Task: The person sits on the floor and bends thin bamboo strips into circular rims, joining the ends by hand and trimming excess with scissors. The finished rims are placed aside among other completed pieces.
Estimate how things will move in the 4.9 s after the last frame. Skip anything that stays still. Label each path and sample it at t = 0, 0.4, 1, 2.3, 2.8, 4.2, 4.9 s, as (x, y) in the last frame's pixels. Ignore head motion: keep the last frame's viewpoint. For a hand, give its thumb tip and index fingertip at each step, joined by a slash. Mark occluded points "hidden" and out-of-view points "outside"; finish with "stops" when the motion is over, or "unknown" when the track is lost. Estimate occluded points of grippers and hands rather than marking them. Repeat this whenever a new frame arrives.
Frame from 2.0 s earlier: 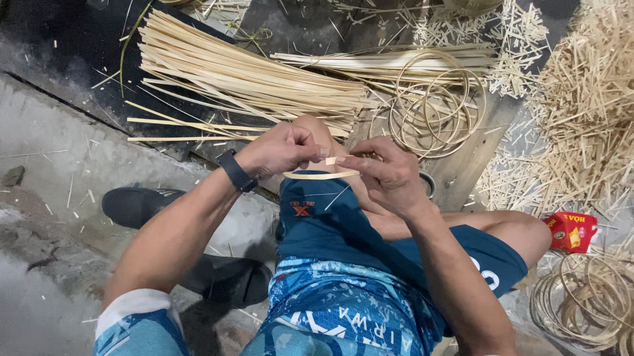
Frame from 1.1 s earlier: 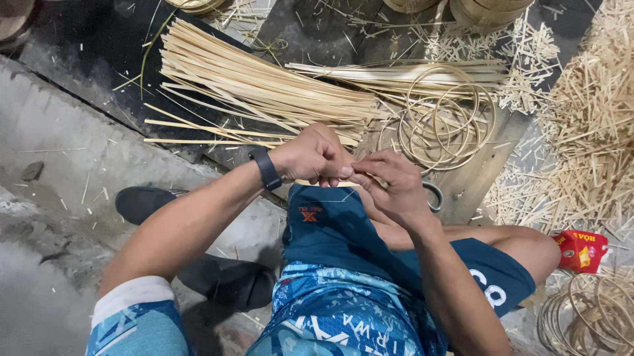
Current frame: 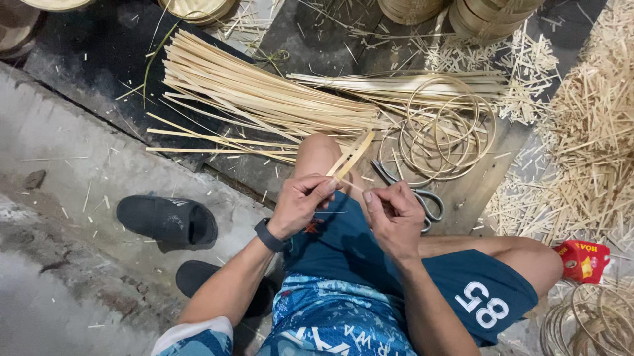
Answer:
bamboo strip rim: (351, 158) (356, 165) (362, 168) (385, 166) (391, 191) (352, 238) (313, 207)
thin bamboo binding strip: (354, 186) (352, 195) (333, 167) (374, 198) hidden hidden (368, 196)
left hand: (333, 184)/(340, 187) (334, 186)/(339, 194) (342, 193)/(349, 191) (367, 198)/(370, 199) (376, 211)/(384, 206) (336, 198)/(339, 196) (359, 197)/(365, 198)
right hand: (368, 194)/(369, 193) (364, 201)/(365, 199) (358, 187)/(363, 173) (382, 218)/(378, 212) (386, 200)/(378, 195) (350, 209)/(349, 200) (369, 201)/(369, 199)

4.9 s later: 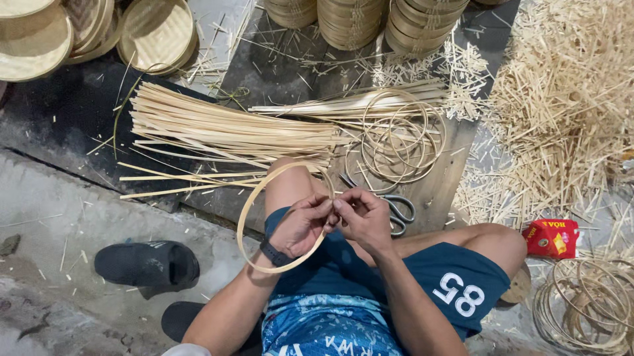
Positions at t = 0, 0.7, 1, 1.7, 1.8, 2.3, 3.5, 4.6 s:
bamboo strip rim: (285, 217) (287, 225) (294, 231) (379, 206) (382, 217) (388, 234) (326, 155) (329, 189)
metal scissors: (382, 204) (382, 204) (382, 204) (382, 204) (382, 204) (382, 204) (390, 225) (372, 207)
thin bamboo binding strip: (335, 198) (328, 208) (329, 210) hidden hidden hidden hidden hidden
left hand: (327, 199)/(333, 200) (322, 192)/(329, 202) (326, 196)/(331, 202) (353, 201)/(351, 195) (364, 213)/(365, 205) (365, 226)/(370, 220) (311, 173)/(313, 170) (279, 167)/(287, 165)
right hand: (337, 202)/(337, 200) (336, 208)/(337, 208) (337, 211)/(341, 205) (371, 207)/(365, 217) (372, 211)/(366, 222) (369, 227)/(366, 240) (384, 243)/(394, 234) (390, 207)/(394, 195)

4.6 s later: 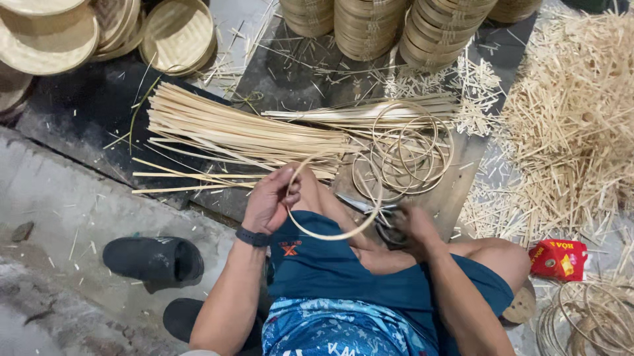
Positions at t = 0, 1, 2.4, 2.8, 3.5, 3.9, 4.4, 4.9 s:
bamboo strip rim: (335, 196) (371, 271) hidden hidden hidden hidden hidden hidden
bunch of finished bamboo rims: (411, 148) (411, 148) (411, 171) (509, 182) outside hidden hidden hidden
left hand: (287, 171)/(294, 170) (359, 193)/(357, 215) (311, 153)/(273, 145) (430, 184)/(414, 144) (446, 198)/(417, 146) (442, 196)/(414, 145) (346, 140)/(339, 126) (253, 163)/(249, 154)
right hand: (396, 217)/(401, 205) (366, 221)/(367, 214) (438, 170)/(443, 164) (526, 182)/(527, 189) outside (570, 89)/(542, 88) (427, 236)/(425, 232) (422, 243)/(421, 238)

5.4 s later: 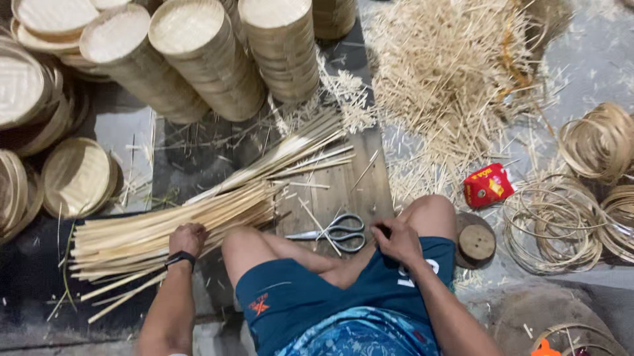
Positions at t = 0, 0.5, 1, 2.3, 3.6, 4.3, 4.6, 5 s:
flat bamboo rim strip: hidden (281, 227) (322, 239) (236, 252) (244, 228) (273, 220) (267, 237) (277, 213)
thin bamboo binding strip: (365, 171) (365, 171) (365, 171) (365, 171) (365, 171) (365, 171) (378, 187) (356, 203)
left hand: (210, 227)/(206, 226) (240, 244)/(240, 235) (200, 292)/(201, 291) (232, 236)/(233, 243) (221, 245)/(233, 248) (256, 243)/(269, 246) (249, 260)/(261, 262) (276, 239)/(283, 237)
right hand: (374, 228)/(376, 224) (322, 230)/(320, 217) (404, 190)/(419, 177) (259, 237)/(236, 237) (343, 214)/(338, 211) (353, 196)/(350, 191) (354, 207)/(353, 204) (327, 217)/(325, 213)

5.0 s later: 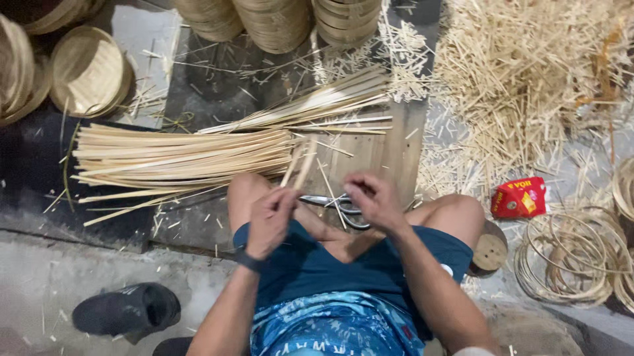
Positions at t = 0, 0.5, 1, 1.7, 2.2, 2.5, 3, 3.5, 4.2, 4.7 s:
flat bamboo rim strip: (298, 168) (312, 169) (357, 199) (322, 171) (334, 180) (352, 191) (321, 179) (341, 184) (330, 160) (337, 163)
thin bamboo binding strip: (379, 174) (325, 197) (326, 199) (326, 201) (329, 203) (327, 195) (322, 177) (336, 218) hidden hidden
left hand: (291, 194)/(299, 195) (305, 195)/(312, 193) (328, 212)/(336, 219) (308, 198)/(321, 199) (315, 203)/(323, 208) (328, 213)/(335, 213) (318, 201)/(323, 203) (318, 205)/(327, 207) (319, 182)/(327, 181) (327, 193)/(332, 192)
right hand: (350, 185)/(348, 180) (335, 199)/(337, 199) (322, 181)/(324, 180) (340, 204)/(341, 200) (342, 206)/(342, 201) (329, 191)/(331, 186) (332, 206)/(332, 205) (346, 228)/(351, 230) (487, 262)/(487, 258) (341, 196)/(340, 189)

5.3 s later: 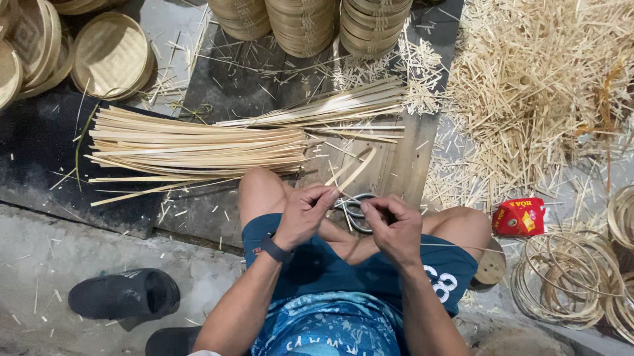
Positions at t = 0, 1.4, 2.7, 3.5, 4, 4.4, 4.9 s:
flat bamboo rim strip: (352, 170) (402, 229) (341, 181) (389, 206) (343, 180) (365, 203) (297, 208)
long thin bamboo binding strip: (436, 243) (405, 225) (351, 208) (352, 212) (353, 207) (308, 237) (303, 237)
left hand: (335, 195)/(342, 195) (367, 236)/(375, 240) (343, 219)/(349, 213) (353, 228)/(364, 229) (342, 208)/(349, 201) (336, 204)/(339, 191) (329, 185)/(328, 181)
right hand: (366, 207)/(367, 205) (349, 186)/(345, 195) (357, 229)/(356, 211) (350, 180)/(344, 188) (361, 215)/(365, 200) (351, 234)/(350, 227) (375, 219)/(378, 203)

